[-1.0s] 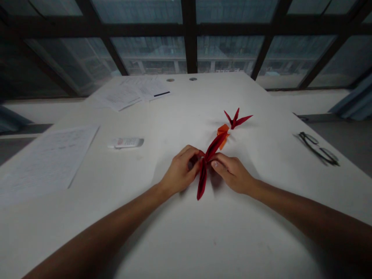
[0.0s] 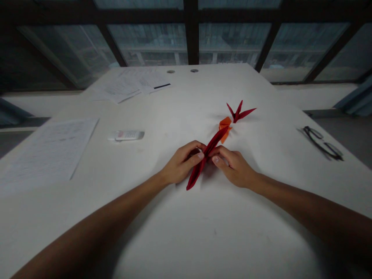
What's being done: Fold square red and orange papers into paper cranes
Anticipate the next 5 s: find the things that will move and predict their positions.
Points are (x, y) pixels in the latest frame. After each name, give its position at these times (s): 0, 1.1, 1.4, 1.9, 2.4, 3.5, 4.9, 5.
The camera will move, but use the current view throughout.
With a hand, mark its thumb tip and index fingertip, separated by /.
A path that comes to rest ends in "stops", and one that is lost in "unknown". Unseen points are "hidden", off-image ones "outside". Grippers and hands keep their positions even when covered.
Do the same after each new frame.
red origami paper sheet: (206, 155) (212, 161) (210, 157) (206, 152) (205, 151) (206, 164) stops
left hand: (206, 154)/(207, 155) (208, 165)/(209, 149) (200, 159)/(203, 140) (189, 151)/(201, 147) (199, 150)/(199, 148) (202, 158)/(208, 150) (206, 164)/(206, 148) (207, 166)/(207, 148)
right hand: (212, 159)/(209, 160) (207, 166)/(213, 158) (216, 153)/(218, 152) (224, 153)/(216, 147) (217, 148)/(217, 145) (217, 152)/(216, 151) (218, 162)/(209, 161) (217, 162)/(208, 159)

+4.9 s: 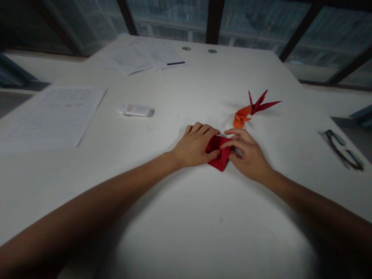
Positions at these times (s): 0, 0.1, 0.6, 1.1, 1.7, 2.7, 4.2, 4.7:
red origami paper sheet: (219, 152) (219, 152) (219, 153) (219, 152) (216, 151) (214, 161) (216, 161) (214, 159)
left hand: (217, 153)/(219, 136) (218, 155)/(220, 137) (217, 155)/(221, 136) (217, 154)/(220, 144) (219, 138)/(219, 138) (210, 148)/(214, 148) (214, 166)/(213, 164) (213, 158)/(212, 162)
right hand: (230, 152)/(221, 150) (229, 152)/(221, 148) (228, 150)/(220, 141) (231, 149)/(230, 140) (224, 157)/(216, 148) (224, 154)/(223, 151) (220, 162)/(220, 160) (223, 165)/(221, 164)

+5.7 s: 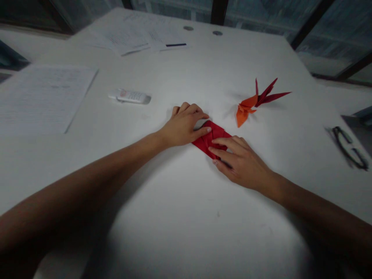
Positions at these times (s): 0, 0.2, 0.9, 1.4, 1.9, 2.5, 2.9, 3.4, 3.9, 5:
red origami paper sheet: (211, 139) (211, 140) (209, 144) (210, 147) (209, 146) (206, 147) (205, 147) (206, 146) (206, 142) (221, 149)
left hand: (210, 129)/(208, 119) (210, 134)/(211, 121) (206, 133)/(212, 133) (205, 137)/(212, 138) (204, 138)/(218, 135) (207, 141)/(216, 135) (201, 135)/(214, 135) (201, 144)/(212, 139) (203, 130)/(216, 125) (217, 164)/(211, 147)
right hand: (216, 160)/(208, 151) (214, 161)/(208, 151) (213, 164)/(207, 154) (220, 154)/(212, 146) (216, 157)/(210, 146) (214, 162)/(207, 155) (214, 163)/(207, 155) (216, 160)/(208, 152) (218, 155)/(213, 153) (229, 141)/(229, 133)

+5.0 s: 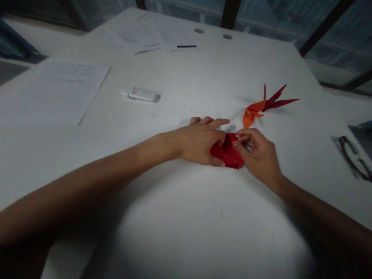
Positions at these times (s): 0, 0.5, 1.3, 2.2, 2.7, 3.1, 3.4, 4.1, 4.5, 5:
red origami paper sheet: (227, 150) (227, 149) (221, 139) (215, 142) (218, 143) (213, 142) stops
left hand: (222, 165)/(216, 148) (222, 148)/(220, 149) (210, 129)/(212, 126) (216, 119)/(211, 121) (212, 119)/(211, 120) (211, 113)/(209, 113) (209, 118)/(214, 112) (207, 117)/(208, 115) (211, 110)/(208, 111) (213, 110)/(211, 112)
right hand: (235, 143)/(235, 135) (236, 142)/(237, 132) (232, 143)/(238, 126) (227, 156)/(217, 146) (233, 150)/(227, 142) (222, 158)/(217, 151) (222, 158)/(218, 149) (222, 157)/(218, 150) (222, 157)/(218, 145) (223, 157)/(213, 146)

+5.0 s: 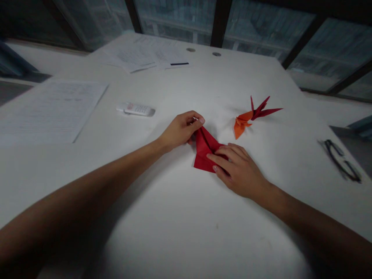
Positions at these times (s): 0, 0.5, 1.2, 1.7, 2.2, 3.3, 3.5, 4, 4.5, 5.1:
red origami paper sheet: (207, 151) (207, 150) (213, 141) (218, 137) (223, 134) (214, 147) (211, 150) (216, 154) (215, 153) (213, 156)
left hand: (205, 123)/(203, 124) (205, 128)/(203, 122) (208, 123)/(202, 112) (208, 120)/(198, 111) (206, 120)/(199, 112) (189, 128)/(200, 122) (191, 132)/(204, 129) (215, 174)/(211, 151) (211, 150)/(217, 140) (208, 153)/(221, 140)
right hand: (217, 166)/(207, 157) (216, 166)/(209, 160) (226, 151)/(234, 133) (235, 142)/(242, 130) (244, 137)/(246, 124) (235, 155)/(223, 154) (228, 162)/(217, 160) (231, 151)/(225, 137) (223, 151)/(226, 136) (225, 152)/(227, 151)

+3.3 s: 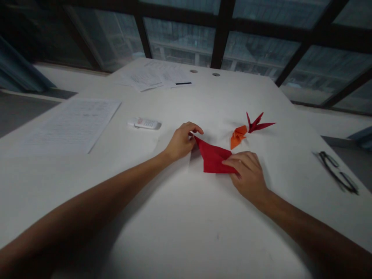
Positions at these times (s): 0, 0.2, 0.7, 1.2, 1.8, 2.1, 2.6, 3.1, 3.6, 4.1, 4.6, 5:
red origami paper sheet: (214, 158) (212, 160) (217, 165) (216, 164) (214, 166) (209, 168) (212, 167) (208, 170) (203, 173) (202, 172) (201, 170) (214, 156)
left hand: (191, 140)/(202, 135) (194, 144)/(205, 141) (216, 184)/(212, 161) (211, 160)/(218, 151) (209, 163)/(221, 151) (211, 155)/(213, 158) (206, 161)/(216, 156) (210, 156)/(211, 156) (210, 159)/(216, 159) (205, 159)/(215, 160) (204, 151)/(212, 150) (198, 154)/(216, 142)
right hand: (234, 166)/(223, 164) (228, 172)/(218, 170) (230, 162)/(225, 148) (223, 161)/(226, 147) (225, 162)/(227, 162) (217, 176)/(212, 170) (224, 167)/(221, 158) (221, 174)/(216, 162) (219, 178)/(208, 172) (219, 188)/(209, 187) (220, 200)/(213, 204) (219, 183)/(216, 180)

